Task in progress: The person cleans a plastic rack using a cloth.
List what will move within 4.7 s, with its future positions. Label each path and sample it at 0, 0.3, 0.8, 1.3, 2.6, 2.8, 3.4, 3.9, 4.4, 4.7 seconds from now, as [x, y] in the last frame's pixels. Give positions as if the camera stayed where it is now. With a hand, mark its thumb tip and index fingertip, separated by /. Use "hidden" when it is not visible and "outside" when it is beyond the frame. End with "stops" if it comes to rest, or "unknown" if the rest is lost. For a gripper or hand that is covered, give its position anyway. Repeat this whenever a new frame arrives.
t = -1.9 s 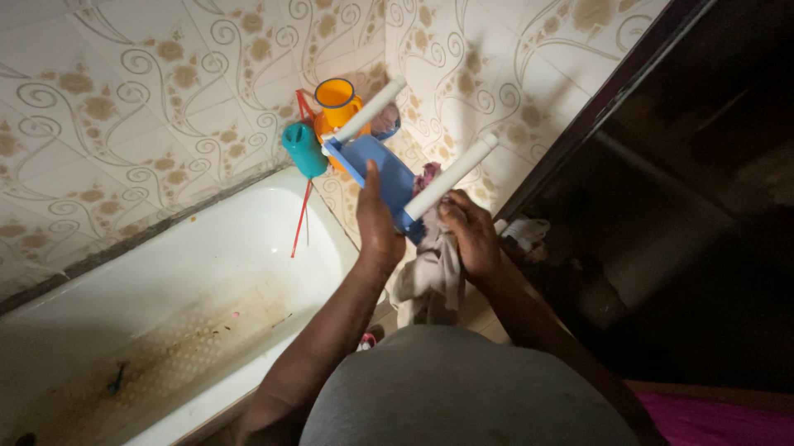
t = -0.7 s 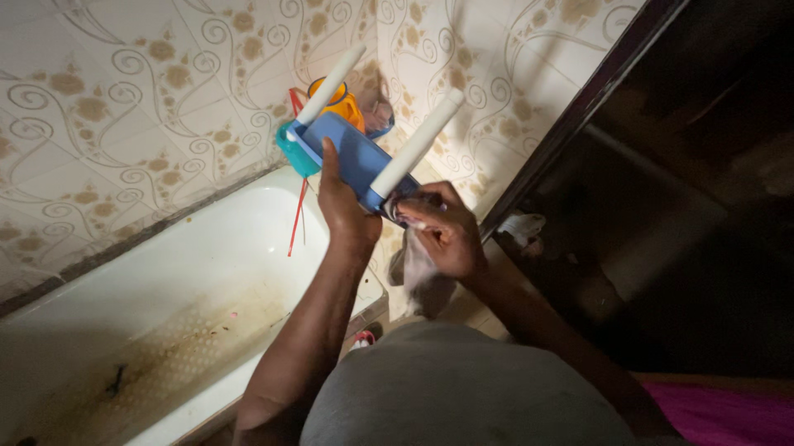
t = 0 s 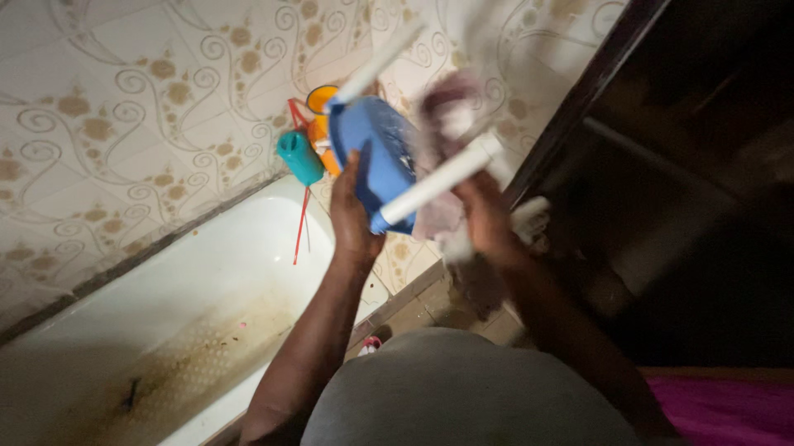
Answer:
blue plastic rack with white legs: [382, 164] [406, 165] [438, 185] [419, 171] [410, 186] [411, 187] [408, 190] [409, 198] [409, 201] [386, 183]
pale pink cloth: [447, 167] [467, 200] [479, 200] [462, 179] [425, 139] [436, 127] [431, 142] [427, 125] [415, 198] [416, 176]
left hand: [351, 156]/[370, 143] [358, 168]/[371, 156] [415, 193]/[427, 190] [394, 181]/[407, 178] [382, 191]/[399, 204] [385, 190]/[394, 215] [384, 194]/[399, 211] [384, 188]/[390, 218] [383, 186]/[407, 204] [357, 160]/[385, 167]
right hand: [453, 183]/[453, 168] [462, 185]/[465, 170] [479, 153]/[490, 130] [451, 201]/[457, 181] [433, 182]/[429, 152] [439, 177]/[430, 161] [431, 174]/[424, 168] [433, 167]/[432, 169] [424, 228]/[422, 208] [412, 240]/[410, 218]

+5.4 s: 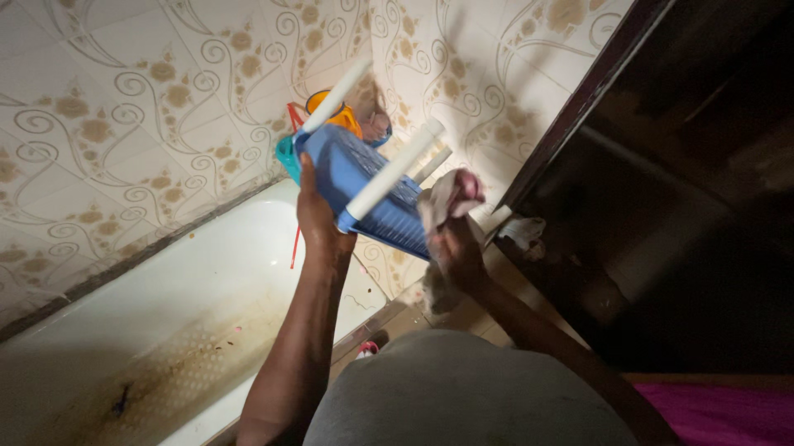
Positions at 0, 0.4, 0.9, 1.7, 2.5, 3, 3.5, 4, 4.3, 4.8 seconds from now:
blue plastic rack with white legs: [362, 188] [380, 178] [423, 195] [414, 162] [350, 174] [409, 206] [420, 206] [420, 199] [396, 182] [387, 194]
pale pink cloth: [447, 211] [443, 169] [463, 231] [425, 288] [438, 221] [512, 154] [541, 140] [450, 104] [469, 176] [584, 120]
left hand: [304, 157]/[329, 144] [347, 166]/[371, 157] [416, 203]/[431, 213] [441, 185]/[445, 192] [375, 168]/[364, 156] [354, 191]/[318, 173] [377, 182]/[375, 175] [379, 172]/[372, 161] [357, 168]/[350, 159] [329, 190]/[333, 182]
right hand: [433, 235]/[433, 204] [437, 217]/[432, 196] [439, 185]/[432, 173] [438, 213]/[433, 182] [407, 228]/[415, 202] [481, 166]/[483, 151] [491, 150]/[520, 132] [448, 153]/[468, 118] [449, 191]/[459, 164] [573, 133]/[580, 114]

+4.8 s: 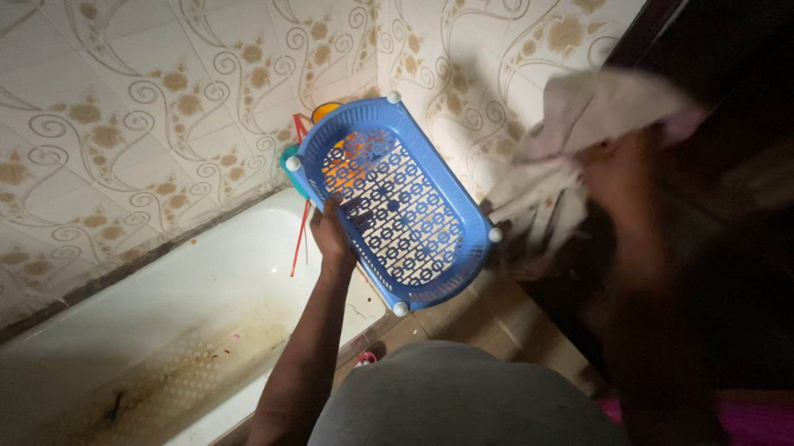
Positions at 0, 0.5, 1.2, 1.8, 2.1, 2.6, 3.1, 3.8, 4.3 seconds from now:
blue plastic rack with white legs: [392, 204] [423, 223] [405, 202] [386, 189] [428, 188] [455, 196] [452, 212] [414, 156] [467, 184]
pale pink cloth: [583, 136] [387, 119] [422, 200] [491, 248] [436, 218] [454, 243] [463, 199] [463, 243] [441, 233]
left hand: [336, 198]/[339, 191] [348, 195]/[364, 184] [374, 200]/[363, 182] [351, 198]/[334, 179] [394, 208]/[387, 187] [407, 204]/[399, 183] [416, 196]/[405, 176] [355, 161]/[356, 147] [408, 181]/[403, 164]
right hand: [572, 148]/[579, 130] [403, 175]/[380, 140] [433, 214]/[429, 201] [499, 216]/[511, 211] [454, 170]/[462, 153] [410, 198]/[401, 166] [479, 151]/[487, 146] [424, 280]/[415, 265] [414, 203]/[412, 173]

